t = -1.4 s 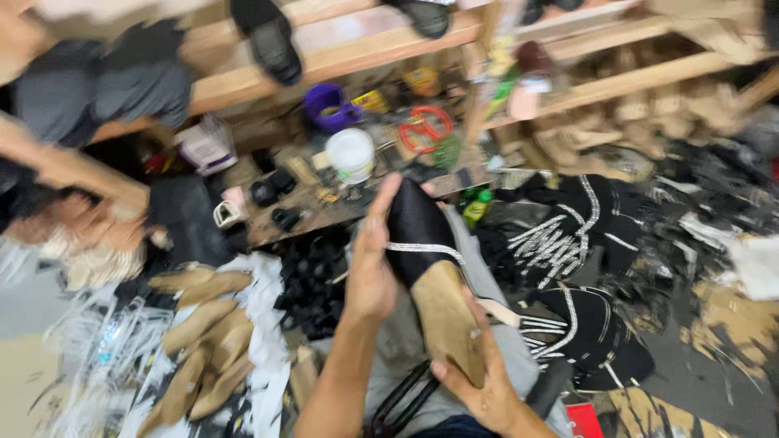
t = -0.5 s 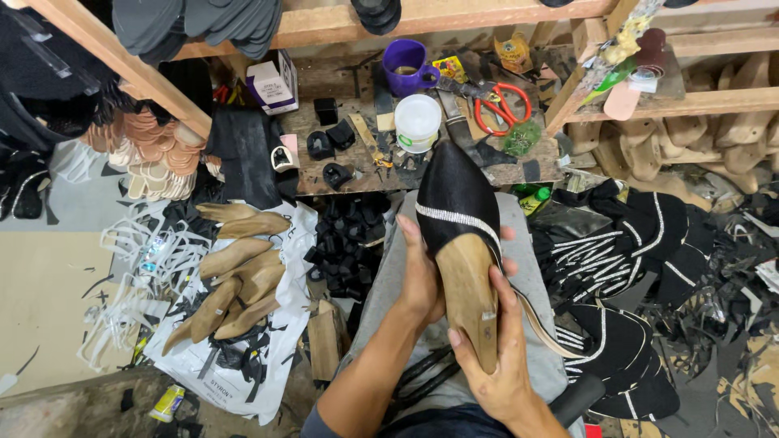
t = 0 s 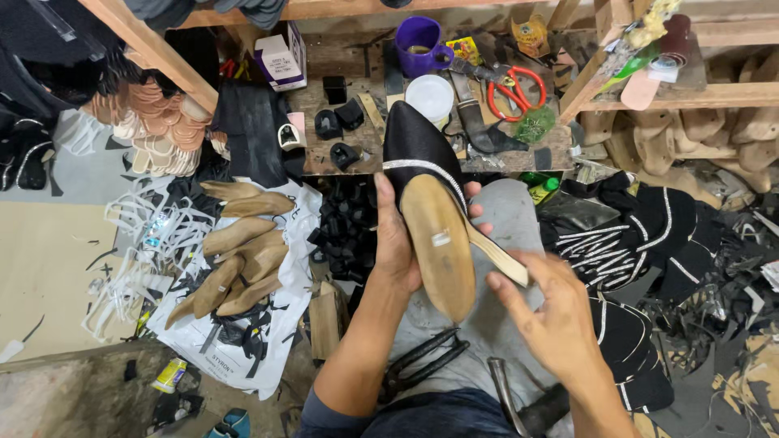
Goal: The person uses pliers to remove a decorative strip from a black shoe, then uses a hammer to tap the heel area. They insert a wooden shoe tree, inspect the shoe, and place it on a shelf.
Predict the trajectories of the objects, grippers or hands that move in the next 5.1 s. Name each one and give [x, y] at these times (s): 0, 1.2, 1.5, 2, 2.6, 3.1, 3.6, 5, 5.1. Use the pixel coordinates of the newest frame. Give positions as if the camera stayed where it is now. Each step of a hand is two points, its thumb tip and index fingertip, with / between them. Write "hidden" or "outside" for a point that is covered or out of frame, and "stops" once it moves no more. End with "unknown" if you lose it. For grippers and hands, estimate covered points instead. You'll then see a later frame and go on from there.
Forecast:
black pointed shoe on wooden last: [426, 195] [446, 199] [391, 163] [400, 180] [402, 176] [471, 250] [406, 231] [456, 246] [458, 246]
black metal pincer pliers: [420, 363] [420, 363] [411, 369] [420, 358] [443, 340] [437, 370] stops
left hand: [369, 183]/[459, 184] [405, 163]/[432, 151] [368, 148]/[373, 133] [360, 156]/[377, 143] [364, 149]/[376, 134] [420, 198]/[459, 193] [353, 202]/[401, 177] [399, 201]/[425, 191] [400, 201]/[427, 191]
right hand: [503, 275]/[507, 264] [495, 266]/[489, 242] [436, 353]/[436, 333] [422, 368]/[427, 351] [434, 360]/[440, 349] [521, 296]/[492, 270] [433, 310]/[443, 260] [515, 301]/[461, 292] [519, 300]/[464, 292]

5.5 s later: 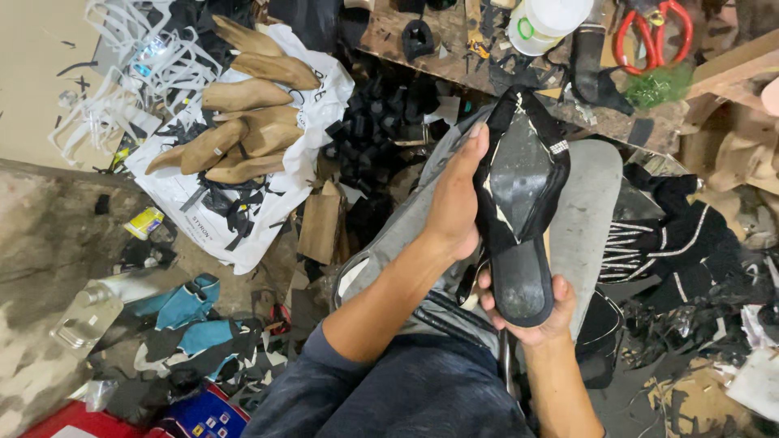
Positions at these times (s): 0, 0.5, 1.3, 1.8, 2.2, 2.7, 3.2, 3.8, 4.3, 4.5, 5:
black pointed shoe on wooden last: [521, 201] [529, 207] [518, 197] [524, 198] [510, 145] [515, 93] [558, 160] [563, 176] [574, 174] [570, 178] [578, 178]
black metal pincer pliers: [450, 322] [450, 322] [450, 322] [450, 322] [450, 322] [448, 309] [527, 318] [515, 311] [527, 295] [512, 304] [523, 296]
left hand: [474, 137]/[503, 129] [482, 140]/[518, 137] [479, 131]/[512, 125] [510, 147]/[521, 132] [526, 147]/[494, 97] [541, 137]/[496, 63] [561, 198]/[549, 131] [558, 216]/[556, 142] [569, 212]/[571, 139] [564, 216]/[567, 141] [570, 216]/[575, 140]
right hand: [567, 278]/[495, 255] [575, 293]/[496, 264] [547, 287]/[504, 234] [576, 268]/[505, 249] [528, 255]/[527, 246] [451, 313]/[462, 301] [535, 295]/[507, 295] [514, 286]/[483, 280] [529, 272]/[517, 282] [511, 288]/[490, 289] [520, 269]/[505, 275]

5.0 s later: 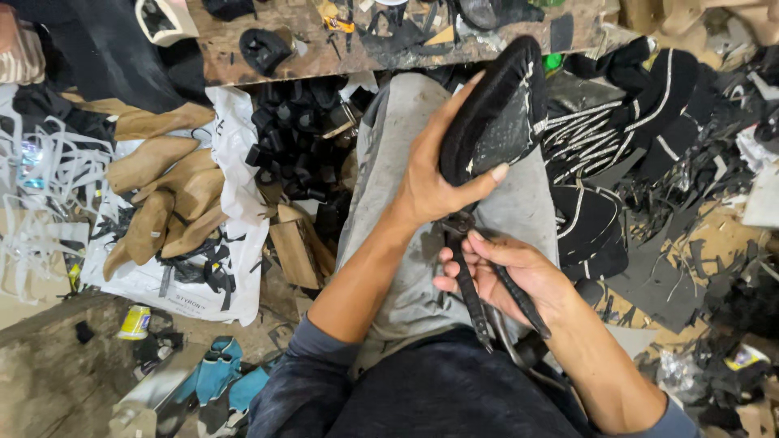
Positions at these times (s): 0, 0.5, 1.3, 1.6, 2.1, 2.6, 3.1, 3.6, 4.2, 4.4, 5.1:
black pointed shoe on wooden last: [492, 124] [483, 115] [509, 126] [512, 123] [498, 119] [415, 125] [494, 128] [496, 127] [421, 155] [454, 160] [449, 136]
black metal pincer pliers: [483, 274] [484, 281] [493, 280] [495, 273] [482, 274] [496, 277] [537, 279] [544, 282] [484, 253] [492, 237] [494, 291]
left hand: [500, 167]/[470, 83] [497, 158]/[463, 73] [515, 167]/[489, 84] [515, 166]/[492, 82] [510, 158]/[483, 77] [423, 135]/[395, 105] [501, 114]/[517, 83] [505, 119]/[517, 92] [443, 177]/[390, 115] [466, 192]/[423, 130] [465, 169]/[420, 100]
right hand: [476, 235]/[463, 249] [475, 250]/[457, 260] [469, 236]/[456, 244] [465, 234]/[453, 243] [464, 243]/[461, 250] [478, 277]/[471, 281] [531, 265]/[517, 260] [553, 261]/[526, 260] [482, 227]/[473, 228] [491, 215]/[479, 213] [489, 254]/[474, 271]

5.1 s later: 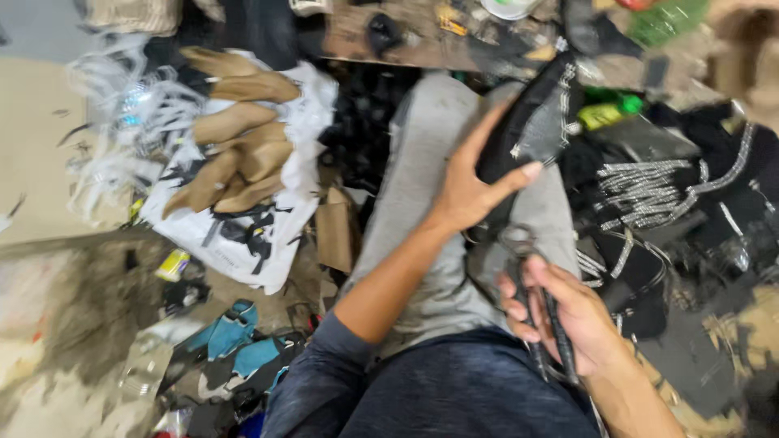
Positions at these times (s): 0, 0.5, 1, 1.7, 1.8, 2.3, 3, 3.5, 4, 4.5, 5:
black pointed shoe on wooden last: [526, 140] [536, 143] [552, 136] [552, 132] [552, 133] [557, 141] [554, 136] [556, 129] [556, 137] [557, 128] [564, 131]
black metal pincer pliers: [536, 298] [509, 302] [510, 290] [521, 282] [522, 285] [515, 292] [516, 289] [535, 277] [527, 292] [518, 291] [529, 286]
left hand: [535, 172]/[505, 103] [543, 180]/[517, 107] [553, 175]/[532, 105] [550, 172]/[534, 104] [551, 172]/[534, 102] [557, 179]/[539, 109] [554, 180]/[535, 110] [555, 175]/[538, 105] [557, 177]/[538, 108] [558, 175]/[538, 108] [560, 177]/[544, 108]
right hand: [538, 262]/[519, 276] [507, 263]/[488, 277] [498, 245]/[485, 259] [504, 233]/[508, 259] [505, 234]/[509, 262] [510, 249]/[493, 265] [519, 250]/[504, 271] [525, 234]/[516, 254] [524, 249]/[510, 265] [518, 251]/[493, 264] [523, 240]/[512, 259]

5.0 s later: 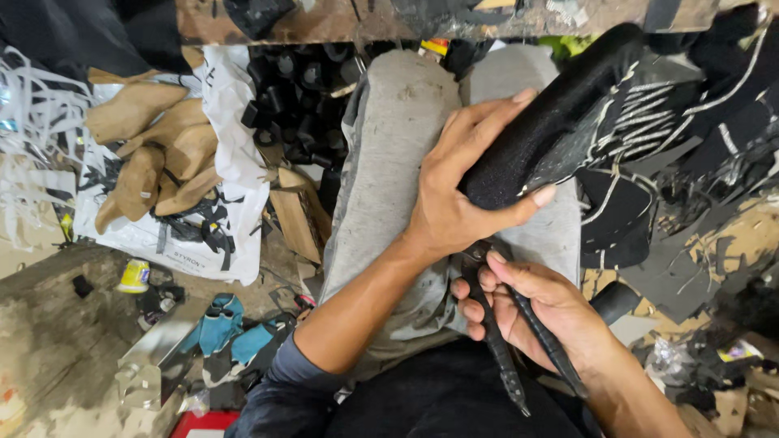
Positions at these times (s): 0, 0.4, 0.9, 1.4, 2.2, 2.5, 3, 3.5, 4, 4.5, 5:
black pointed shoe on wooden last: [548, 131] [555, 135] [534, 138] [549, 133] [352, 115] [339, 117] [335, 119] [334, 119] [339, 116] [327, 114] [337, 114]
black metal pincer pliers: [511, 319] [509, 325] [505, 323] [520, 315] [675, 293] [622, 251] [563, 257] [531, 286] [540, 286] [517, 271] [519, 267]
left hand: [544, 191]/[519, 103] [549, 191]/[522, 104] [538, 188]/[510, 92] [545, 186]/[518, 102] [343, 93]/[288, 53] [309, 79]/[270, 70] [294, 88]/[275, 75] [287, 84]/[276, 72] [299, 88]/[272, 78] [290, 97]/[267, 113] [301, 96]/[265, 91]
right hand: [501, 257]/[489, 285] [503, 259]/[496, 292] [496, 269]/[475, 289] [496, 246]/[492, 282] [644, 339]/[635, 308] [677, 284]/[597, 300] [587, 274]/[541, 252] [537, 303]/[525, 266] [543, 288]/[534, 252] [515, 275]/[510, 242] [524, 278]/[521, 243]

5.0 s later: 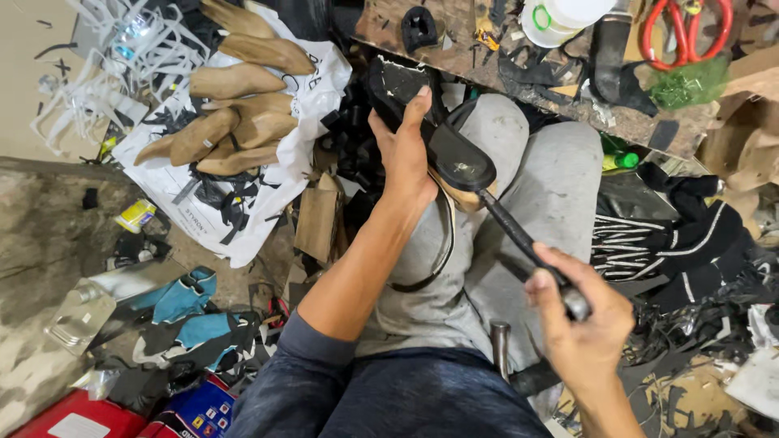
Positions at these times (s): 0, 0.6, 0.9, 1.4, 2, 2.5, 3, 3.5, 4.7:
black pointed shoe on wooden last: [428, 128] [428, 112] [437, 129] [425, 118] [417, 118] [420, 113] [420, 125] [419, 123] [659, 168]
black metal pincer pliers: [538, 265] [563, 353] [516, 323] [554, 310] [525, 252] [549, 266] [566, 273] [509, 292] [473, 384]
left hand: [421, 98]/[380, 98] [440, 108]/[403, 67] [473, 174]/[407, 95] [465, 176]/[393, 104] [463, 166]/[377, 99] [464, 159]/[388, 88] [443, 140]/[394, 90] [437, 148]/[385, 96] [592, 284]/[585, 169]
right hand: [541, 274]/[544, 248] [551, 377]/[545, 332] [503, 347]/[503, 297] [560, 279]/[532, 274] [504, 271]/[517, 261] [520, 277]/[523, 253] [527, 270]/[561, 260] [483, 305]/[490, 303] [577, 266]/[668, 192]

